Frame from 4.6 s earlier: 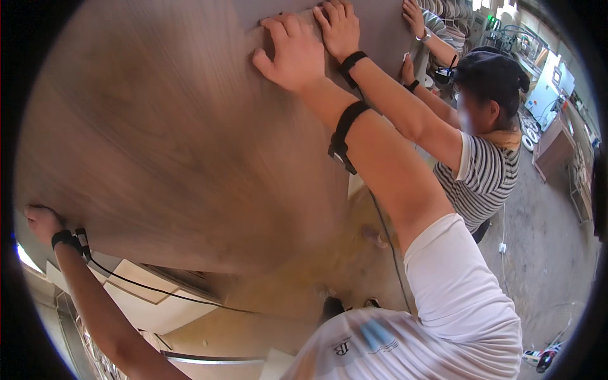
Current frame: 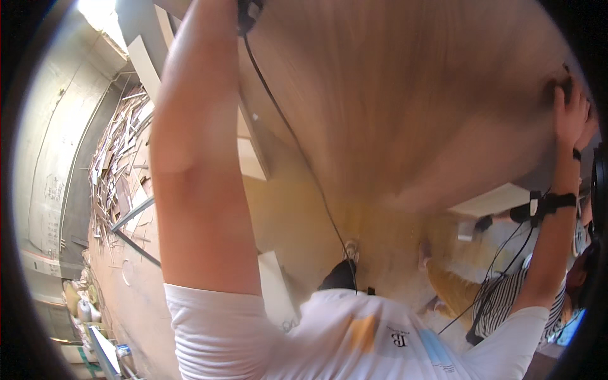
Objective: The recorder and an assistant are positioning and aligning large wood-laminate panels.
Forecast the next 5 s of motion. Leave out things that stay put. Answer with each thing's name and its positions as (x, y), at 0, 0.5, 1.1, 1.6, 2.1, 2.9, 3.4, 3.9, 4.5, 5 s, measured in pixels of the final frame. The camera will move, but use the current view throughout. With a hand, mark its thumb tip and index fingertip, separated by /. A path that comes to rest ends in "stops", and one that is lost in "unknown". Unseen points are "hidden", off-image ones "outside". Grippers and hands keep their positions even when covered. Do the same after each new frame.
large brown wood-grain panel: (399, 81) (408, 49) (444, 27) (440, 29) (441, 32) (440, 30) (435, 29) (457, 40) (412, 33) (402, 80)

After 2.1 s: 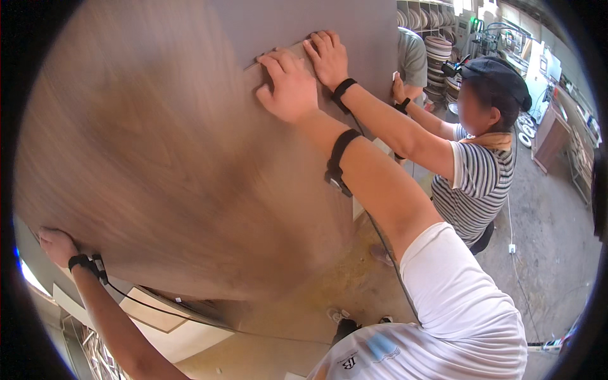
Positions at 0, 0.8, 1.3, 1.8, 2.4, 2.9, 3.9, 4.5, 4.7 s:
large brown wood-grain panel: (181, 157) (177, 158) (180, 156) (186, 156) (168, 182) (188, 221) (170, 178) stops
right hand: (266, 83)/(262, 58) (263, 81)/(260, 58) (261, 81)/(257, 57) (263, 81)/(260, 55) (258, 77)/(255, 53) (273, 63)/(271, 39) (282, 64)/(283, 40) stops

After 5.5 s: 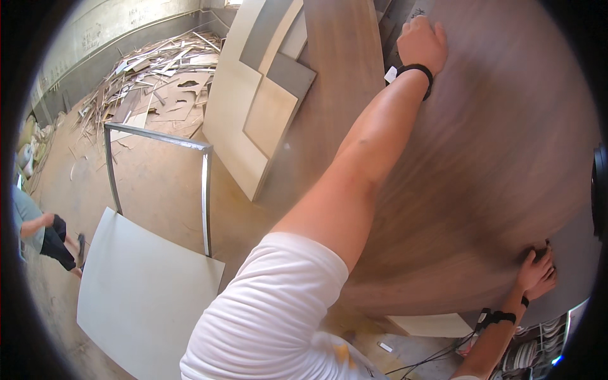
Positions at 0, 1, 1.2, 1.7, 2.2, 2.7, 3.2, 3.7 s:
large brown wood-grain panel: (475, 176) (463, 181) (462, 181) (454, 174) (447, 154) (463, 143) (472, 143) (472, 137)
left hand: (439, 24)/(426, 25) (436, 23)/(420, 23) (433, 21)/(418, 22) (422, 28)/(409, 30) (417, 32)/(407, 34) (434, 29)/(425, 30) (446, 31)/(434, 30) (443, 29)/(433, 28)
right hand: (535, 245)/(551, 243) (536, 247)/(549, 245) (535, 246)/(549, 243) (525, 234)/(538, 230) (516, 209)/(530, 204) (526, 196)/(536, 193) (533, 201)/(543, 196) (530, 195)/(542, 190)

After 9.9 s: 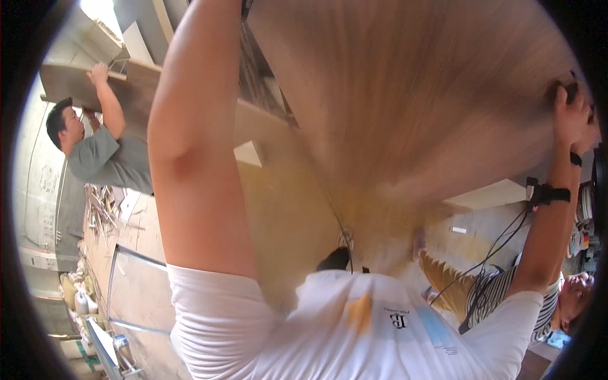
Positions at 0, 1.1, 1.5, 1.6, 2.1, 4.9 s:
large brown wood-grain panel: hidden (469, 21) (475, 16) (476, 10) (480, 5) (480, 64)

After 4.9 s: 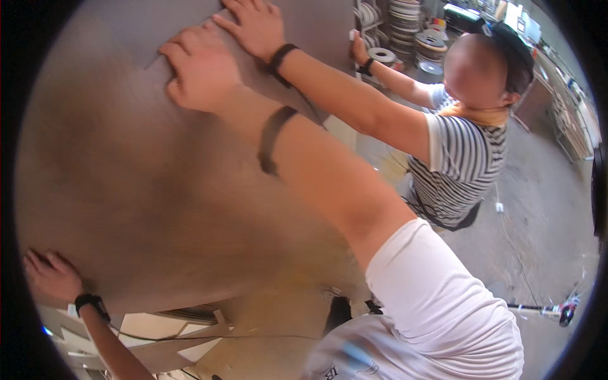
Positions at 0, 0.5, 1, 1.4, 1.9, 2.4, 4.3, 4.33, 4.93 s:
large brown wood-grain panel: (152, 176) (108, 175) (108, 179) (108, 185) (102, 180) (102, 181) (117, 190) (120, 188) (113, 205)
left hand: (46, 247)/(30, 244) (50, 246)/(31, 244) (55, 244)/(33, 243) (55, 244)/(34, 241) (55, 245)/(34, 243) (55, 245)/(33, 244) (58, 236)/(38, 231) (60, 228)/(40, 222) (59, 233)/(36, 230)
right hand: (173, 77)/(165, 49) (182, 71)/(168, 49) (182, 73)/(172, 45) (179, 72)/(172, 51) (165, 98)/(170, 50) (163, 107)/(168, 52) (173, 74)/(171, 48) (182, 67)/(182, 41) (186, 64)/(181, 38)

